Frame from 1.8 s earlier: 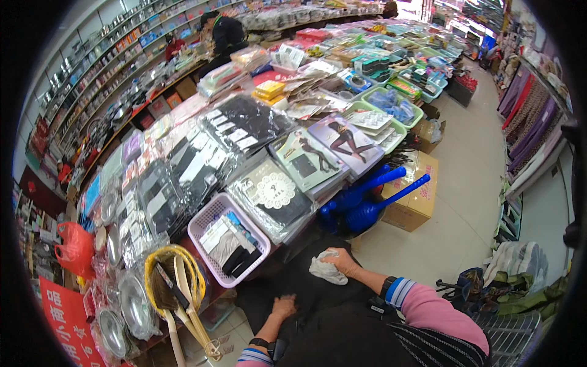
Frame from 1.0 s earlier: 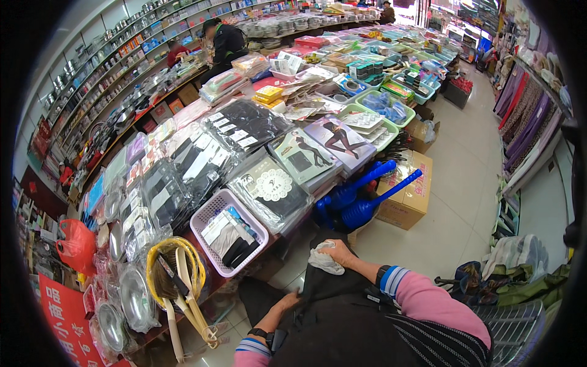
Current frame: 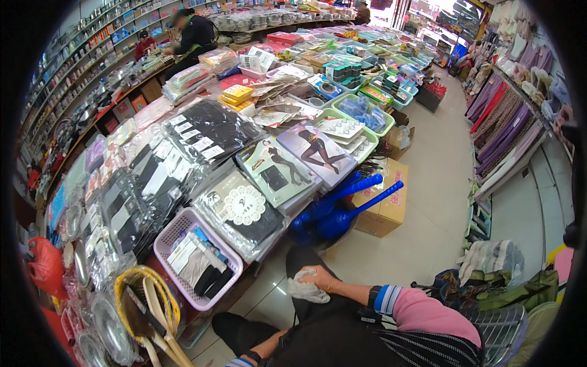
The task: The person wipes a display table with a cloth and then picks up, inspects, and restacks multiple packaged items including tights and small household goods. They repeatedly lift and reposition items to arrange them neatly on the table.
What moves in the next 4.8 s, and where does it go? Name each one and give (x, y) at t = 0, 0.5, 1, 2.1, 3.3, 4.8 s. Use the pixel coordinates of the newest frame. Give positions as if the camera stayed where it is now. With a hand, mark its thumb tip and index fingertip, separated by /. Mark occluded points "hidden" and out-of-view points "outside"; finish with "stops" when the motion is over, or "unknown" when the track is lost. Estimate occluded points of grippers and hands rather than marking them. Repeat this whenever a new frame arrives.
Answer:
grey-white cleaning cloth: (306, 287) (296, 275) (293, 271) (260, 293) (294, 263) (294, 256)
lilac plastic basket of socks: (198, 259) (198, 259) (198, 259) (196, 262) (184, 263) (184, 263)
stack of black tights packs with white doily label: (241, 208) (241, 208) (241, 208) (241, 208) (243, 213) (232, 217)
left hand: (290, 337)/(291, 335) (290, 325)/(291, 325) (285, 313)/(284, 309) (205, 300)/(202, 302) (246, 253)/(233, 247) (223, 245)/(217, 236)
right hand: (299, 281)/(297, 279) (288, 268)/(288, 268) (286, 263)/(284, 263) (248, 281)/(241, 269) (290, 244)/(286, 236) (295, 226)/(288, 228)

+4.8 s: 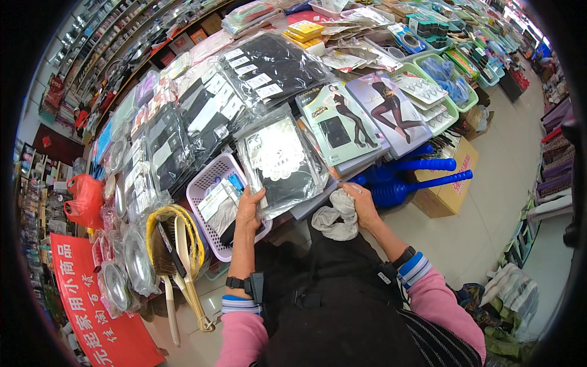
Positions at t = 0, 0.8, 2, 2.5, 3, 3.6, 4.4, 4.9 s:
grey-white cleaning cloth: (336, 218) (320, 232) (350, 241) (356, 249) (358, 266) (337, 278) (355, 228) (351, 225)
stack of black tights packs with white doily label: (280, 162) (276, 171) (286, 211) (292, 221) (285, 249) (260, 254) (242, 251) (235, 255)
purple tights box: hidden hidden (269, 155) (269, 155) (269, 155) (269, 155) (283, 174) (283, 173)
left hand: (265, 190)/(260, 179) (261, 200)/(258, 188) (279, 242)/(266, 224) (277, 244)/(265, 221) (279, 269)/(275, 245) (259, 274)/(254, 251) (230, 269)/(227, 254) (225, 275)/(220, 261)
right hand: (345, 186)/(338, 186) (319, 198)/(312, 199) (323, 218)/(314, 206) (332, 232)/(323, 209) (338, 264)/(325, 242) (311, 276)/(301, 258) (336, 201)/(338, 172) (333, 190)/(335, 172)

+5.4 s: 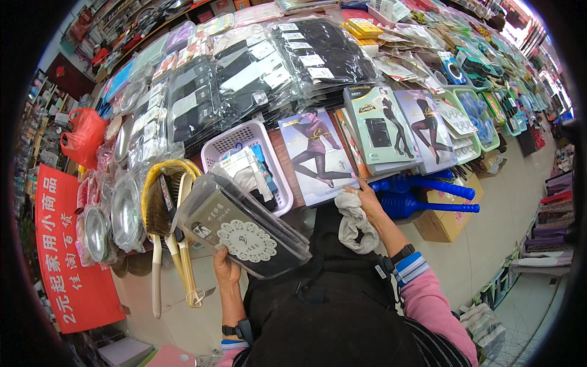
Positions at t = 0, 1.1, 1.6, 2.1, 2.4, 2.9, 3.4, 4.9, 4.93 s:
grey-white cleaning cloth: (356, 224) (359, 235) (361, 236) (351, 221) (348, 216) (365, 229) (363, 238) (356, 247) (356, 247)
stack of black tights packs with white doily label: (243, 229) (273, 203) (305, 170) (305, 160) (305, 156) (306, 155) (288, 173) (265, 238) (265, 238)
left hand: (225, 247)/(222, 232) (248, 214)/(248, 203) (281, 166)/(284, 162) (280, 156)/(283, 153) (280, 154)/(274, 150) (282, 155)/(274, 151) (260, 180)/(261, 164) (365, 139)/(358, 139) (363, 137)/(356, 137)
right hand: (345, 189)/(349, 176) (352, 204)/(353, 190) (357, 200)/(348, 190) (352, 187)/(345, 181) (354, 183)/(347, 176) (370, 197)/(362, 191) (367, 210)/(357, 207) (352, 226)/(347, 225) (352, 226)/(347, 224)

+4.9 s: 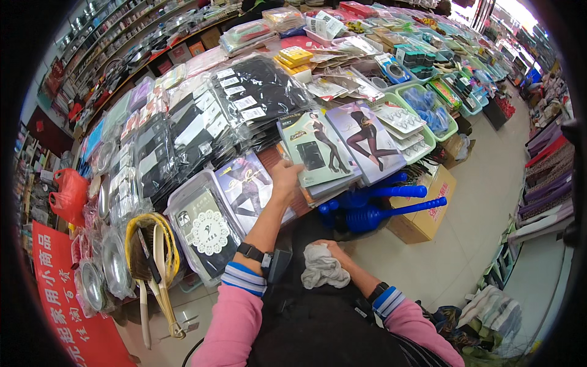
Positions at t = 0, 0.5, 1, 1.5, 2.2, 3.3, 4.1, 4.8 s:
grey-white cleaning cloth: (323, 268) (320, 268) (318, 263) (313, 259) (258, 291) (262, 291) (241, 276) (224, 197)
pale green tights pack: (316, 148) (303, 150) (195, 219) (204, 233) (193, 239) stops
purple tights box: hidden (326, 151) (326, 151) (326, 151) (326, 151) (324, 150) (269, 206) (286, 224)
left hand: (302, 164)/(297, 165) (282, 168)/(282, 154) (191, 242)/(180, 221) (201, 254)/(186, 239) (255, 294)/(250, 272) (263, 294)/(261, 276) (244, 286)/(227, 260) (228, 203)/(212, 180)
right hand: (313, 249)/(309, 248) (309, 248)/(305, 247) (310, 245)/(304, 245) (305, 242)/(302, 238) (311, 210)/(309, 209) (346, 173)/(343, 174) (312, 236)/(308, 226) (326, 256)/(324, 232)

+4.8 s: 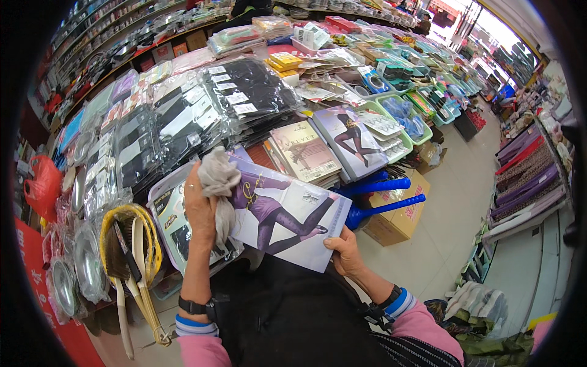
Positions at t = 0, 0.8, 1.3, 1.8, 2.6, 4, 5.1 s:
grey-white cleaning cloth: (218, 183) (216, 197) (307, 236) (272, 279) (264, 281) (284, 282) (298, 273)
purple tights box: (283, 211) (287, 199) (302, 168) (251, 189) (244, 188) stops
left hand: (222, 190)/(207, 164) (222, 194)/(216, 184) (306, 229)/(312, 216) (266, 289)/(269, 282) (263, 287)/(262, 273) (284, 284)/(288, 273) (294, 273)/(300, 266)
right hand: (324, 241)/(319, 221) (343, 233)/(331, 225) (342, 219)/(327, 208) (288, 213)/(285, 210) (276, 212)/(276, 225) (327, 189)/(325, 191) (330, 188)/(327, 188)

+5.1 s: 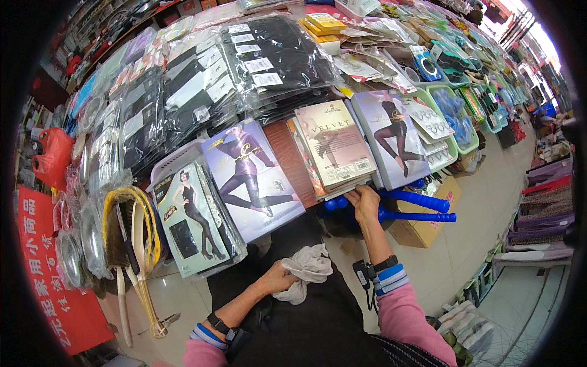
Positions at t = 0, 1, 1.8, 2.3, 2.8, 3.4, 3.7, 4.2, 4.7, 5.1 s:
grey-white cleaning cloth: (305, 272) (307, 284) (326, 286) (318, 281) stops
stack of beige Velvet tights packs: (334, 145) (336, 147) (333, 144) (340, 140) (337, 138) (337, 137) (333, 138) (326, 142) (319, 139) (319, 140)
left hand: (299, 278)/(307, 272) (309, 281)/(325, 269) (335, 272)/(334, 249) (306, 121)/(297, 111) (310, 119)/(297, 114) (312, 117)/(299, 120) (305, 118)/(292, 123) (299, 123)/(279, 121) (297, 122)/(280, 121) (295, 124)/(276, 123)
right hand: (358, 185)/(354, 183) (366, 178)/(355, 179) (368, 181)/(357, 181) (372, 188)/(366, 184) (369, 186)/(364, 181) (367, 183)/(357, 183) (363, 184)/(353, 188) (364, 183)/(355, 185) (355, 185)/(348, 192) (354, 176)/(362, 161)

